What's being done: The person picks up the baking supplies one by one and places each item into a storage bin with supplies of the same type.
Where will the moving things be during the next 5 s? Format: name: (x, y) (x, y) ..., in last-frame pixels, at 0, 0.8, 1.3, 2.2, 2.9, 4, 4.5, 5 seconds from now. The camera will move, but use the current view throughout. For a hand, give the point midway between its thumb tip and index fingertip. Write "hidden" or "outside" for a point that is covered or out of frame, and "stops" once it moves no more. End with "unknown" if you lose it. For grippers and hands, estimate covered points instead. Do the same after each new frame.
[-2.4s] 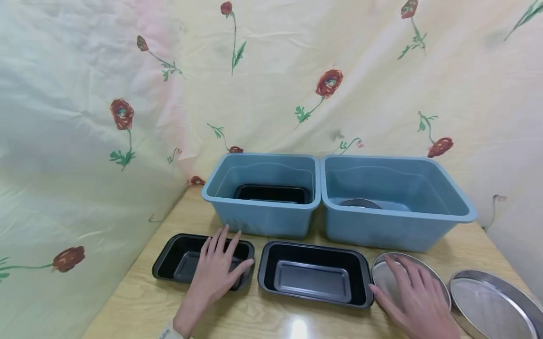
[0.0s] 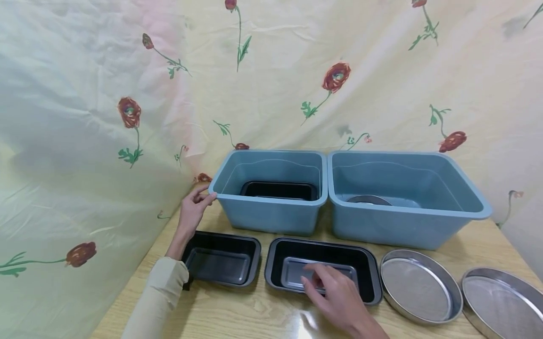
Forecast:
right hand: (312, 275) (294, 270) (282, 275) (270, 280) (268, 278) (263, 276) (261, 274) (260, 271)

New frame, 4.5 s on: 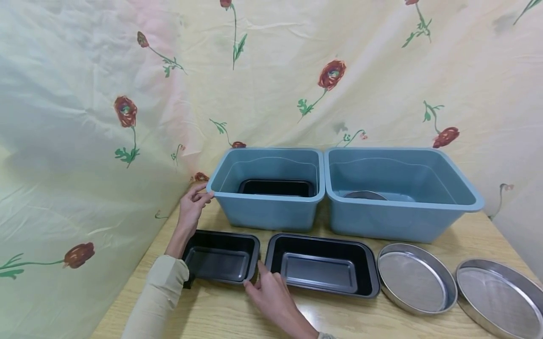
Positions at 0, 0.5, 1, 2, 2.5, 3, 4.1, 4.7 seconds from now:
black rectangular loaf pan: (212, 257) (212, 257) (212, 257) (212, 256) (211, 255) (213, 253) (221, 250) (229, 250)
right hand: (260, 271) (259, 268) (259, 265) (260, 264) (261, 262) (264, 259) (274, 252) (282, 252)

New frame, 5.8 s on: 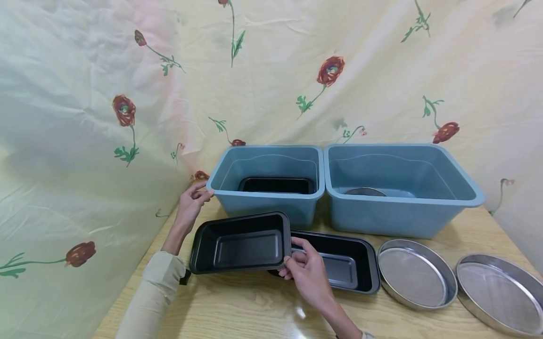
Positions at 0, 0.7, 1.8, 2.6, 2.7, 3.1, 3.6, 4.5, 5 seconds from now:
black rectangular loaf pan: (240, 244) (245, 244) (253, 243) (259, 233) (260, 232) (263, 225) (266, 217) (268, 206) (269, 201)
right hand: (294, 247) (303, 249) (317, 250) (327, 243) (328, 242) (333, 237) (334, 229) (335, 217) (333, 213)

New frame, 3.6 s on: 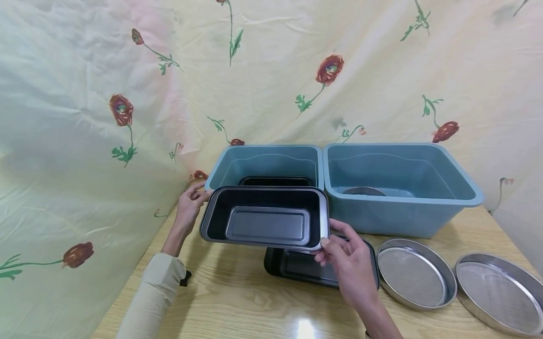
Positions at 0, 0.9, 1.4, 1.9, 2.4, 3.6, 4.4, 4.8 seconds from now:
black rectangular loaf pan: (265, 218) (267, 207) (268, 202) (267, 197) (270, 192) (273, 180) (273, 175) (274, 172)
right hand: (333, 229) (334, 217) (332, 213) (332, 206) (332, 201) (331, 188) (329, 183) (330, 181)

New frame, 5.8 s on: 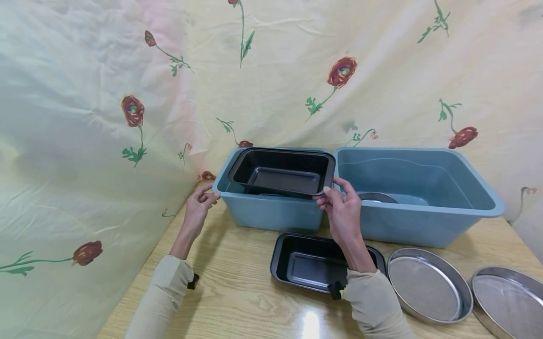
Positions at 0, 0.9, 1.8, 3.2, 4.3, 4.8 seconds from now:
black rectangular loaf pan: (283, 172) (281, 173) (280, 173) (280, 189) stops
right hand: (337, 180) (333, 179) (330, 174) (332, 172) (338, 195) (339, 207)

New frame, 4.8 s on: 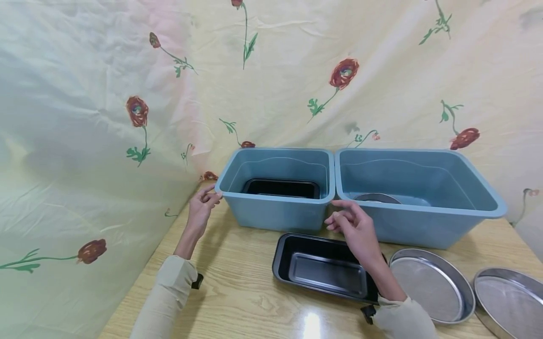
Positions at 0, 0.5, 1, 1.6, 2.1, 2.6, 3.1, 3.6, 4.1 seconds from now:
right hand: (341, 207) (348, 215) (356, 222) (369, 231) (377, 241) (384, 250) (394, 261) (403, 273) (406, 280)

